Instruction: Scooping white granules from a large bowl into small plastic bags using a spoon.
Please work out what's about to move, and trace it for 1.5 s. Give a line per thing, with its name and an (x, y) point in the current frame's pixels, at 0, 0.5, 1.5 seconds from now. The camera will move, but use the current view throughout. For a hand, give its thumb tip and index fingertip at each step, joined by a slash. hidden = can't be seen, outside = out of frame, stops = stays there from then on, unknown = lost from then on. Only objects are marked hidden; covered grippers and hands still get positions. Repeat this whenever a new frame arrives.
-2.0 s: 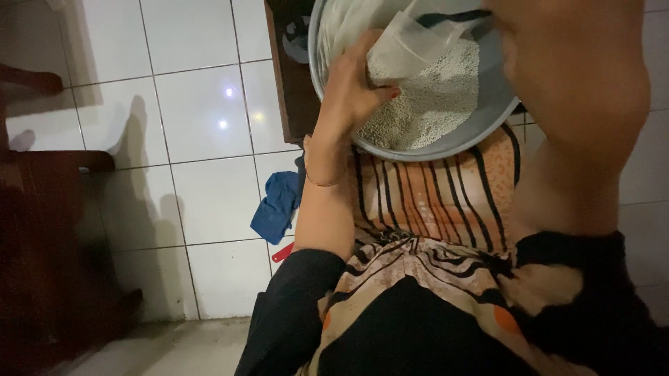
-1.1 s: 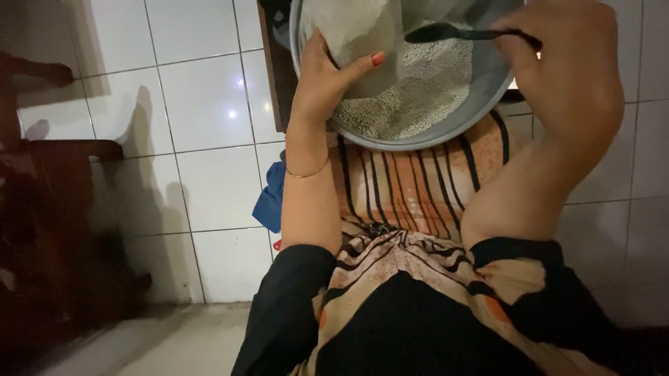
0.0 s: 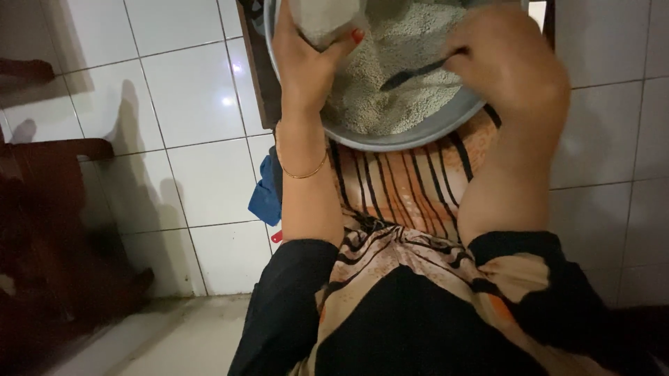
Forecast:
black plastic spoon: (423, 70) (426, 38) (417, 61)
right hand: (451, 58)/(442, 59) (458, 32)/(449, 40) (436, 66)/(425, 50)

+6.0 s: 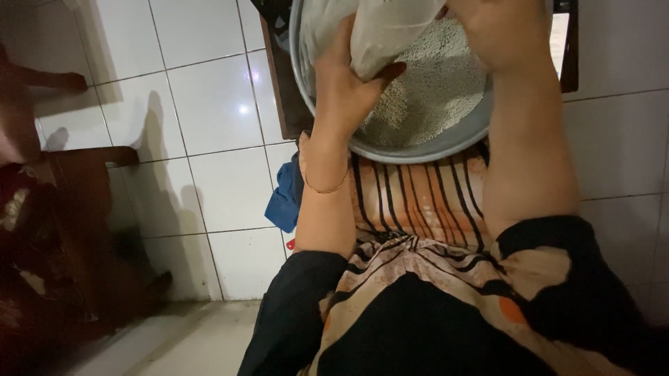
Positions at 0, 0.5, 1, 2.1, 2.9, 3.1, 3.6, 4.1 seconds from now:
black plastic spoon: hidden hidden (438, 72) (378, 96) (421, 99) (432, 80) hidden hidden
small clear plastic bag of granules: (387, 31) (381, 30) (347, 49) (352, 50) (350, 49) stops
left hand: (405, 66)/(370, 16) (402, 60)/(362, 12) (378, 45)/(339, 16) (381, 44)/(349, 26) (380, 45)/(345, 21) (385, 46)/(347, 21) (383, 45)/(341, 9) (383, 44)/(345, 11)

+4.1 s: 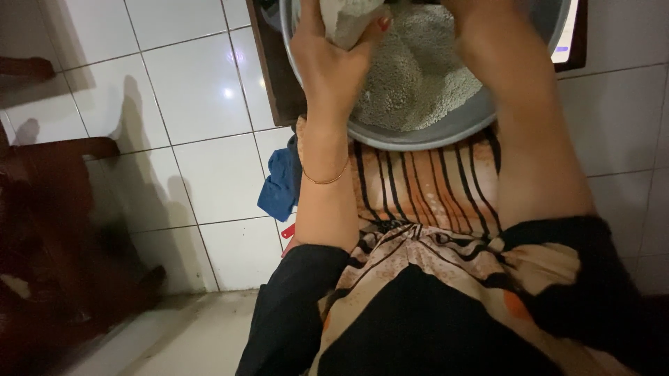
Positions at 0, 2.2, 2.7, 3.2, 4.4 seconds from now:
small clear plastic bag of granules: (350, 19) (417, 5) (412, 9) outside outside
left hand: (383, 18)/outside (399, 60)/outside (406, 68)/(391, 3) (393, 68)/(370, 6) (404, 57)/(379, 21)

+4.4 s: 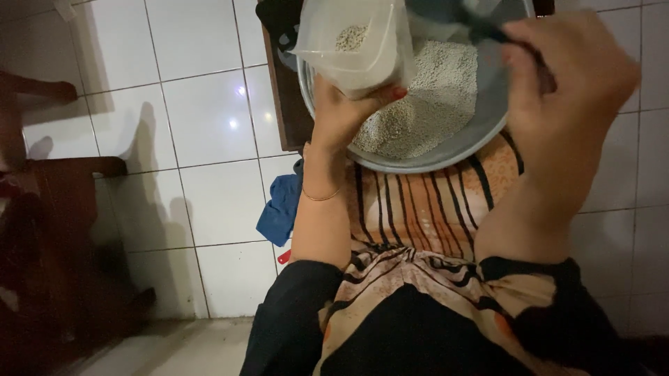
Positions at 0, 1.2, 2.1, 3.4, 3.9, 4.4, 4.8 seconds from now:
black plastic spoon: (483, 28) (465, 57) hidden (465, 59) (468, 57) stops
small clear plastic bag of granules: (353, 47) (350, 63) (344, 64) (357, 59) (384, 59) (405, 84) (412, 75)
left hand: (402, 93)/(382, 65) (388, 69)/(340, 35) (385, 71)/(343, 44) (387, 74)/(351, 45) (408, 102)/(379, 57) (416, 135)/(405, 59) (418, 128)/(408, 56)
right hand: (500, 43)/(494, 44) (503, 65)/(496, 65) (467, 73)/(463, 71) (488, 58)/(486, 51) unknown

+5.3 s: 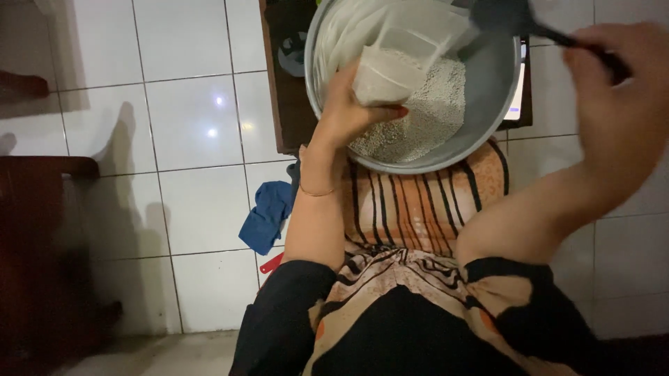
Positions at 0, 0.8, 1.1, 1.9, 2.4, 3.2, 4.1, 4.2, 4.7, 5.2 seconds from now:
black plastic spoon: (549, 33) (431, 50) (424, 71) (410, 55) (413, 71) (422, 75) (474, 66) (484, 64) (544, 50) (485, 68)
small clear plastic bag of granules: (397, 65) (378, 22) (358, 29) (361, 36) (363, 40) (359, 43) (368, 45) (371, 44) (403, 67) (421, 79)
left hand: (407, 113)/(391, 64) (408, 59)/(384, 21) (391, 65)/(363, 32) (391, 80)/(374, 53) (392, 82)/(376, 58) (388, 83)/(370, 54) (391, 87)/(370, 58) (393, 88)/(372, 56) (405, 119)/(401, 71) (420, 132)/(419, 74)
right hand: (574, 49)/(572, 40) (477, 80)/(449, 60) (453, 98)/(435, 68) (455, 86)/(423, 56) (457, 92)/(424, 64) (451, 81)/(435, 71) (496, 66)/(489, 59) (509, 64)/(503, 59) (585, 51)/(578, 43) (526, 62)/(513, 49)

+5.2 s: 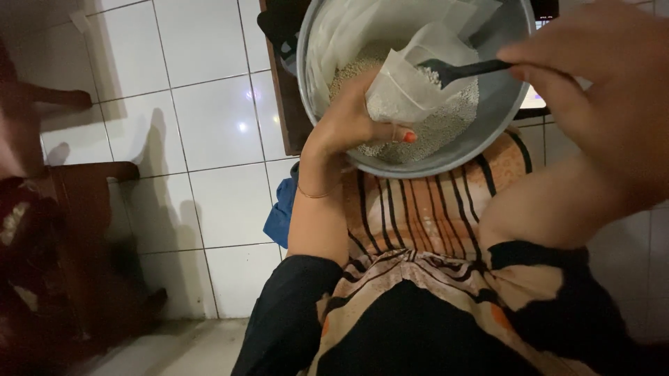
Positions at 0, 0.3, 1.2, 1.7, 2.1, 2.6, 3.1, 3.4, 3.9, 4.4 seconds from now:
black plastic spoon: (473, 69) (468, 64) (447, 65) (467, 60) (474, 63) (428, 8) (420, 37) (441, 28) (464, 2) (440, 4)
small clear plastic bag of granules: (412, 80) (409, 82) (408, 80) (397, 77) (392, 80) (378, 65) (394, 70) (401, 70) (395, 62) (413, 71)
left hand: (412, 137)/(410, 74) (414, 136)/(408, 67) (412, 129)/(405, 67) (410, 122)/(401, 63) (409, 120)/(399, 54) (405, 120)/(390, 57) (410, 117)/(390, 54) (413, 113)/(387, 42) (424, 104)/(402, 56) (411, 81)/(395, 37)
right hand: (517, 60)/(502, 46) (518, 62)/(511, 51) (519, 49)/(491, 57) (539, 48)/(514, 58) (543, 59)/(545, 57) (440, 54)/(449, 15) (445, 32)/(438, 48) (444, 25)/(443, 40) (451, 24)/(469, 29) (443, 31)/(465, 3)

